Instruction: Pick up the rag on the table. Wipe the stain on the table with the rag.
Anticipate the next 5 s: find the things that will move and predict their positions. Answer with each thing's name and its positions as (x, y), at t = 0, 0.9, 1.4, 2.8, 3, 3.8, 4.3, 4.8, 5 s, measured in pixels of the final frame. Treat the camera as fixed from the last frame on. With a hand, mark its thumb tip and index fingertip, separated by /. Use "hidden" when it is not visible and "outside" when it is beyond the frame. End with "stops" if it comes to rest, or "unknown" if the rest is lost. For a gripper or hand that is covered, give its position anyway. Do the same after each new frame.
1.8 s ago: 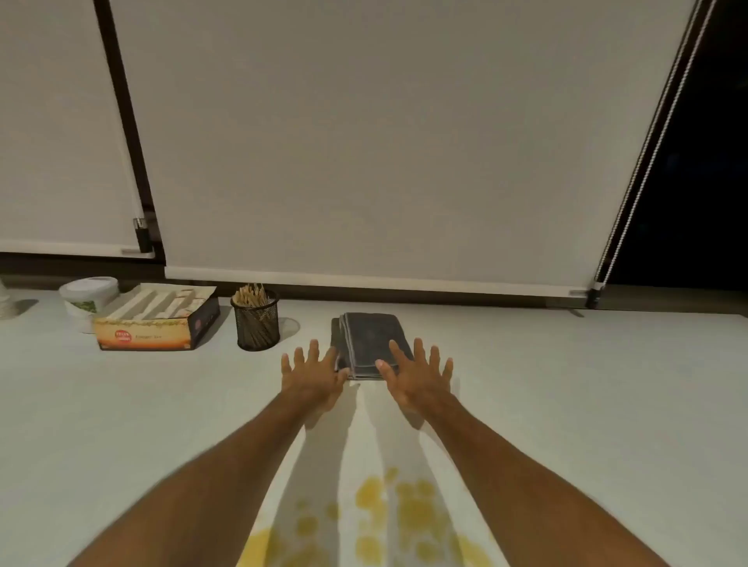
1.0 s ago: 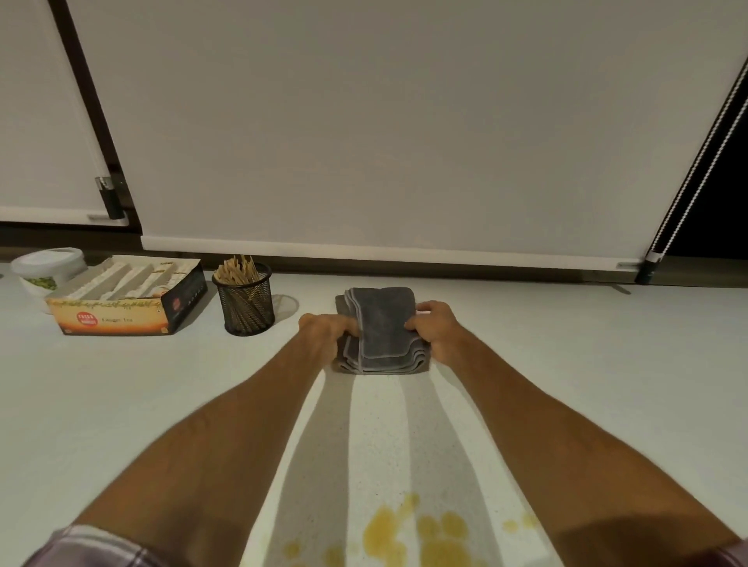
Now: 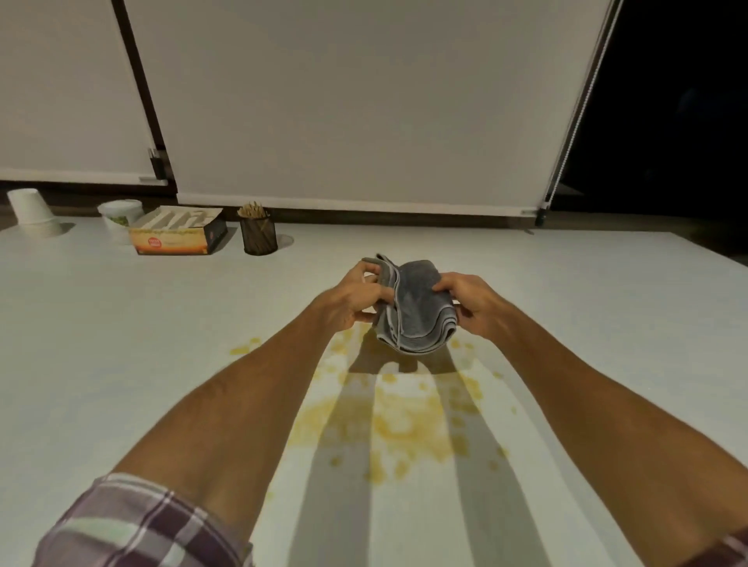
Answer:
folded gray rag: (414, 305) (522, 448) (512, 446) (455, 327) (407, 330) (341, 327) (261, 340) (223, 354) (215, 408)
left hand: (391, 304)/(386, 276) (440, 437)/(422, 390) (162, 387)/(154, 368) (177, 379)/(166, 346) (177, 381)/(166, 347) (180, 377)/(167, 345) (171, 373)/(164, 344) (158, 359)/(144, 333) (145, 366)/(134, 341)
right hand: (435, 291)/(425, 285) (549, 415)/(550, 408) (443, 421)/(473, 391) (406, 319)/(428, 302) (358, 332)/(378, 309) (298, 337)/(317, 303) (214, 352)/(237, 316) (168, 360)/(199, 325) (148, 416)/(186, 363)

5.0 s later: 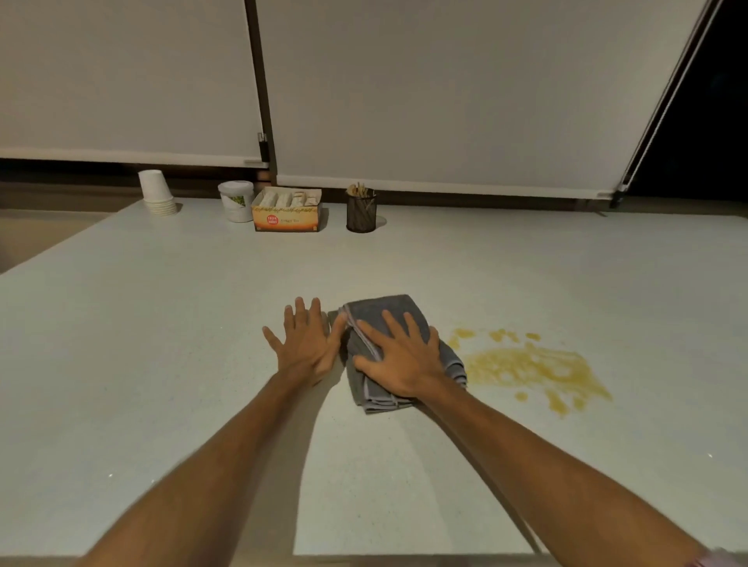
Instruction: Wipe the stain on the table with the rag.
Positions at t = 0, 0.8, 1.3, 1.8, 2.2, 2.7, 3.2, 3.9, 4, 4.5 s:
folded gray rag: (397, 352) (400, 405) (533, 444) (577, 448) (623, 441) (608, 370) (626, 352) (509, 303) (475, 306) (433, 313)
left hand: (341, 315)/(313, 297) (331, 361)/(301, 339) (352, 370)/(309, 362) (407, 375)/(367, 369) (372, 359)/(338, 333) (369, 355)/(333, 322) (372, 356)/(335, 323) (370, 354)/(335, 319) (369, 353)/(334, 320) (364, 346)/(334, 315)
right hand: (349, 356)/(359, 317) (337, 405)/(360, 352) (483, 446)/(484, 387) (531, 444)/(526, 392) (565, 427)/(566, 380) (555, 351)/(565, 325) (585, 339)/(588, 315) (467, 295)/(474, 277) (440, 302)/(446, 281) (392, 314)/(401, 289)

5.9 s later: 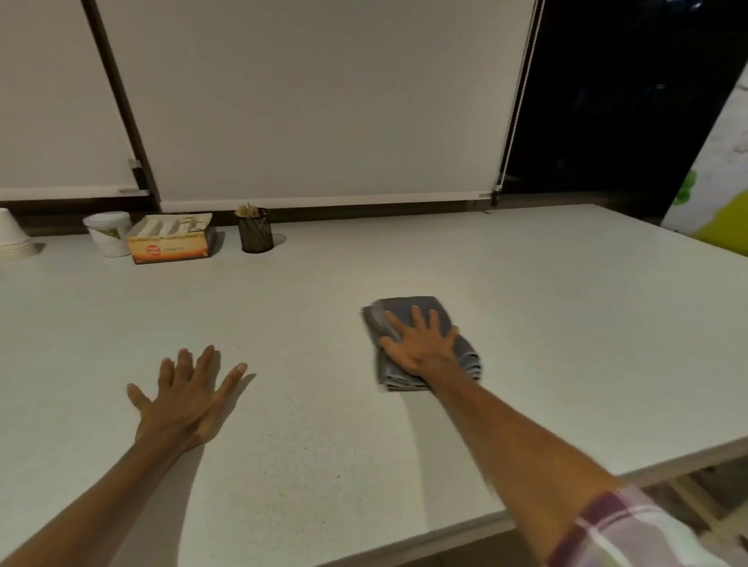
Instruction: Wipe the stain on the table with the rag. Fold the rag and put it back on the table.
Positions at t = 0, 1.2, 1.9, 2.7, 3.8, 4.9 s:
folded gray rag: (421, 343) (328, 425) (523, 364) (399, 292) (401, 359) (365, 346)
left hand: (237, 371)/(206, 345) (242, 371)/(207, 349) (243, 375)/(211, 355) (246, 372)/(209, 345) (239, 374)/(212, 352) (329, 330)/(313, 330)
right hand: (373, 343)/(382, 314) (261, 442)/(285, 387) (483, 360)/(494, 329) (362, 291)/(379, 274) (352, 359)/(375, 321) (383, 327)/(402, 310)

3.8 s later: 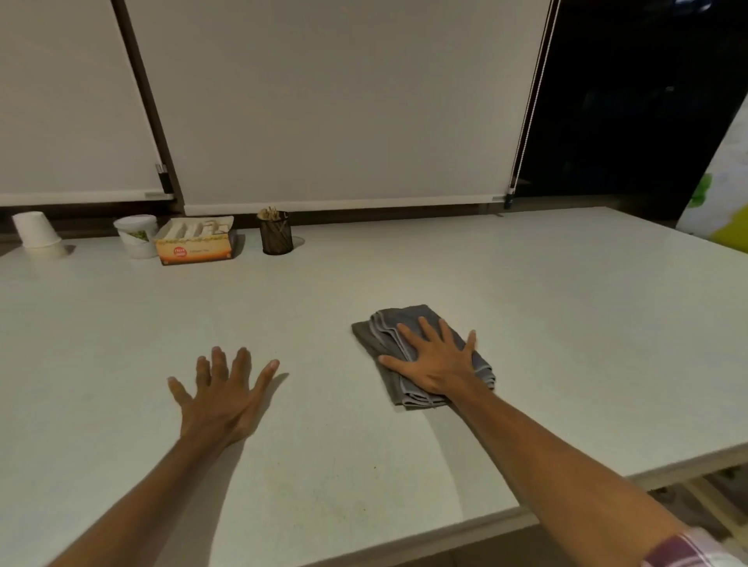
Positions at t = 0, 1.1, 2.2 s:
folded gray rag: (424, 355) (388, 343) (371, 262)
left hand: (272, 368)/(243, 348) (353, 327)/(338, 328) (347, 253)/(347, 244)
right hand: (378, 355)/(398, 319) (406, 325)/(423, 309) (389, 250)/(394, 236)

